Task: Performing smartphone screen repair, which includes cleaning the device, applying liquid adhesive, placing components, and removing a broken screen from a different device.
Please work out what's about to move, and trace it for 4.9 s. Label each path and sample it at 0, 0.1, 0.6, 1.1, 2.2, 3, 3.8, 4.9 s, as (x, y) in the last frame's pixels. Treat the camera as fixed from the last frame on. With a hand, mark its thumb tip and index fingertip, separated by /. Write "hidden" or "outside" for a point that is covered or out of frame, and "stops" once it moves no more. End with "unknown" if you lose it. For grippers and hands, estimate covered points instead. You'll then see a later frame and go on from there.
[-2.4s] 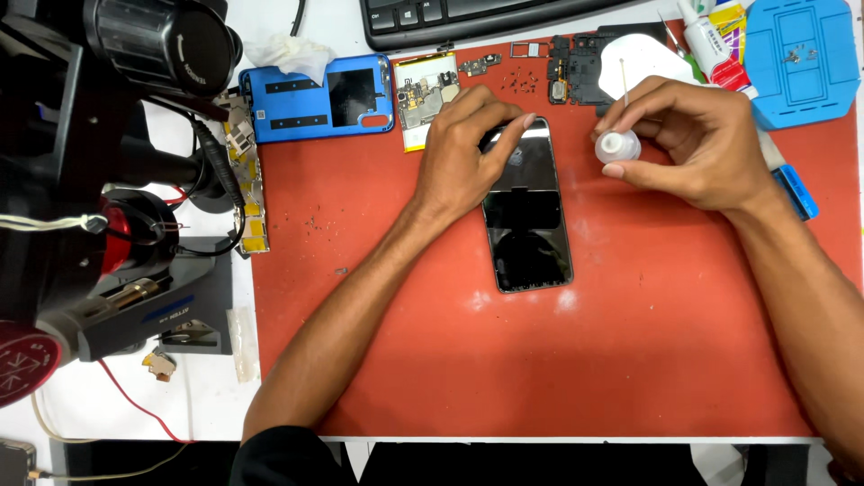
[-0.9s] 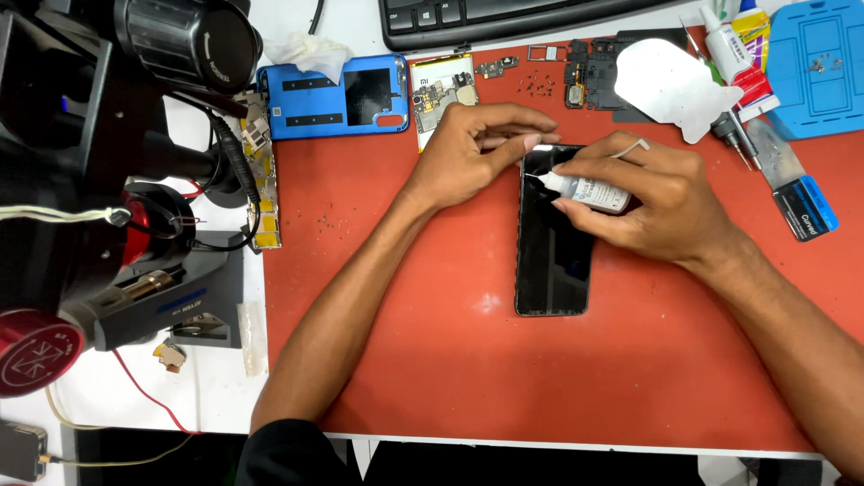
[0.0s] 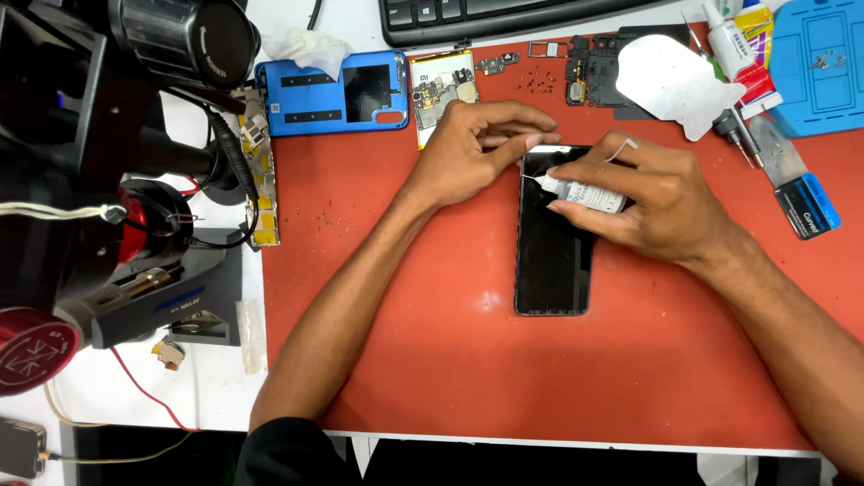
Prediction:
black smartphone with cracked screen: (555, 232) (555, 233) (556, 233) (555, 237) (556, 231) (556, 233) (551, 265) (551, 265)
small translucent squeeze bottle: (587, 194) (587, 196) (586, 202) (583, 216) (580, 244) (627, 180) (601, 145) (602, 147)
thin white bottle stopper pin: (622, 149) (622, 149) (617, 156) (609, 166) (593, 195) (678, 109) (608, 90) (567, 126)
left hand: (538, 137)/(552, 131) (539, 136)/(552, 131) (538, 138)/(551, 133) (537, 139)/(551, 132) (534, 140)/(553, 132) (542, 157)/(557, 138) (547, 157)/(565, 147) (549, 113)/(566, 98)
right hand: (553, 204)/(555, 172) (554, 208)/(554, 174) (555, 217)/(553, 181) (553, 232)/(548, 200) (552, 263)/(542, 236) (615, 220)/(620, 156) (598, 167)/(601, 125) (615, 147)/(584, 116)

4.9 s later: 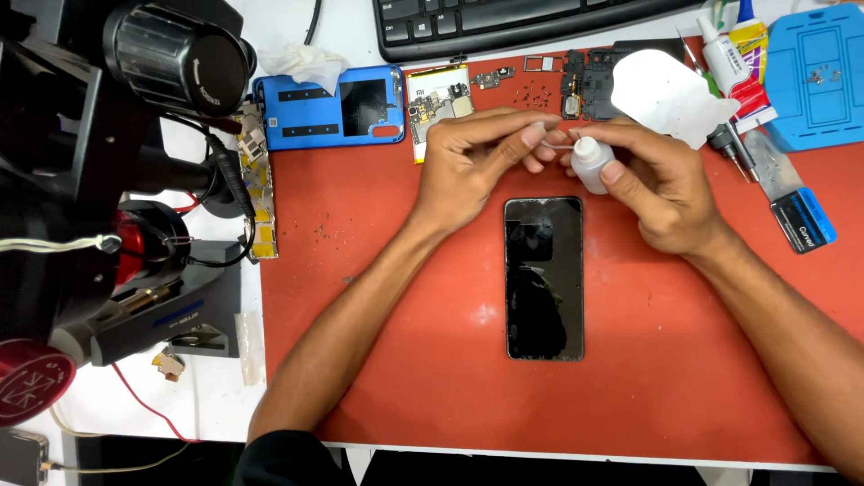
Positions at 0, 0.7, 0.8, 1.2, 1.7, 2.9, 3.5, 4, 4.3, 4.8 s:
small translucent squeeze bottle: (593, 165) (596, 170) (599, 170) (602, 173) (599, 173) outside outside outside outside outside
left hand: (538, 133)/(556, 118) (556, 152)/(568, 143) (555, 153)/(570, 146) (555, 156)/(569, 154) (559, 160)/(573, 156) (557, 143)/(558, 147) (557, 144)/(551, 153) (558, 154)/(551, 161) (554, 156)/(549, 160) (559, 178)/(551, 176)
right hand: (605, 165)/(574, 134) (592, 173)/(573, 141) (594, 176)/(573, 144) (595, 176)/(573, 150) (592, 179)/(572, 154) outside (863, 6)/outside (843, 13)/outside (820, 36)/(832, 47) (639, 125)/(693, 66)

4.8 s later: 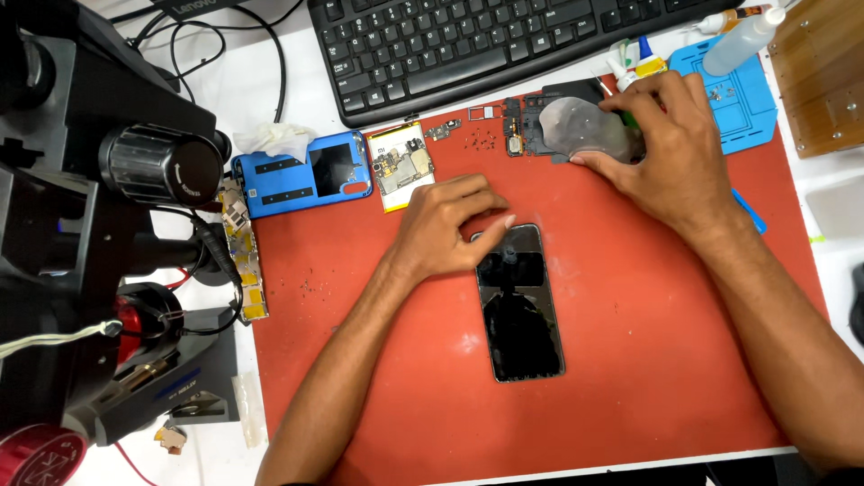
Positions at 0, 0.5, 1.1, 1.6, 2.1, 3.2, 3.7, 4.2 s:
black smartphone with cracked screen: (518, 302) (520, 303) (516, 278) (512, 242) stops
thin shiny metal pry card: (586, 130) (593, 127) (592, 148) (569, 193) (563, 195) stops
left hand: (509, 215)/(503, 213) (526, 278)/(511, 229) (519, 240)/(517, 187) (501, 185)/(498, 164) (504, 190)/(500, 167) stops
right hand: (575, 158)/(607, 105) (580, 142)/(586, 122) (568, 159)/(577, 138) (539, 186)/(544, 197) (538, 188)/(560, 206) (533, 185)/(560, 206) (528, 187)/(553, 199) (532, 192)/(559, 199)

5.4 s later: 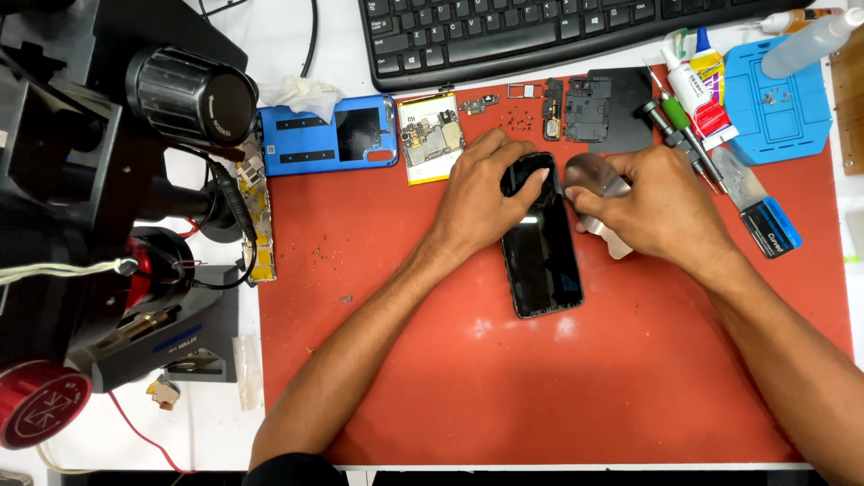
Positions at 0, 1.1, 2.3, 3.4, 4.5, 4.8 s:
thin shiny metal pry card: (598, 201) (603, 169) (602, 173) (602, 184) (615, 216) (622, 225)
right hand: (578, 191)/(586, 200) (573, 148)/(569, 158) (568, 153)/(577, 162) (561, 168)/(586, 177) (580, 198)/(588, 203) (583, 222)/(585, 225)

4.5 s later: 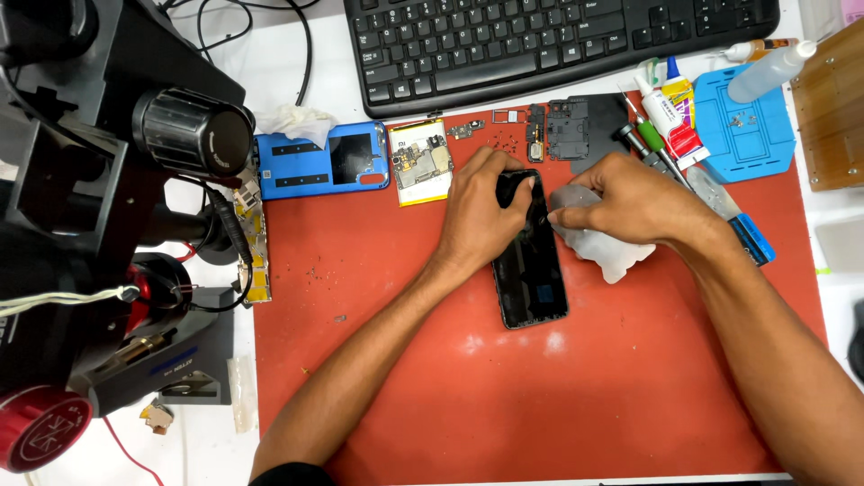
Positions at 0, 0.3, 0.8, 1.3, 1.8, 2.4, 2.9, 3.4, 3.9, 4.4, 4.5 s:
black smartphone with cracked screen: (528, 248) (527, 250) (529, 247) (529, 251) (530, 254) (530, 253) (530, 254) (531, 252) (533, 242) (546, 232) (544, 222)
thin shiny metal pry card: (598, 234) (605, 243) (604, 195) (595, 202) (588, 208) (603, 229) (593, 217) (587, 201) (589, 177) (616, 165) (620, 160)
left hand: (529, 182)/(522, 169) (527, 180)/(522, 169) (535, 177)/(532, 171) (536, 181)/(531, 174) (537, 189)/(533, 175) (535, 183)/(529, 184) (533, 184)/(526, 186) (536, 186)/(531, 176) (534, 187)/(550, 144) (544, 188)/(549, 135) (543, 180)/(564, 161)
right hand: (565, 217)/(573, 222) (567, 240)/(570, 243) (567, 168)/(593, 192) (562, 179)/(599, 197) (556, 190)/(577, 193) (563, 215)/(603, 225) (562, 197)/(575, 208) (558, 181)/(572, 180) (551, 167)/(573, 162) (572, 155)/(606, 147) (582, 143)/(616, 141)

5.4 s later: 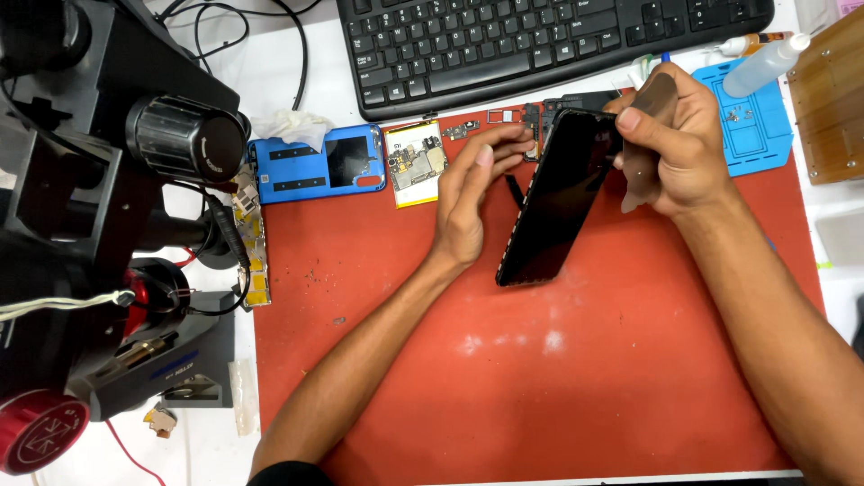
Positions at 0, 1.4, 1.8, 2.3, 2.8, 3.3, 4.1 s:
black smartphone with cracked screen: (558, 197) (507, 186) (508, 191) (515, 223) (522, 247) stops
thin shiny metal pry card: (647, 139) (591, 188) (580, 204) (596, 206) (595, 222) (598, 225) (589, 245)
left hand: (485, 152)/(520, 133) (475, 136)/(497, 101) (524, 172)/(477, 82) (524, 193)/(505, 140) (529, 210)/(506, 175) (530, 209)/(509, 174) (540, 212)/(506, 184)
right hand: (619, 114)/(655, 112) (562, 159)/(593, 176) (538, 186)/(581, 193) (564, 177)/(584, 200) (558, 199)/(590, 217) (559, 205)/(593, 219) (560, 218)/(579, 234)

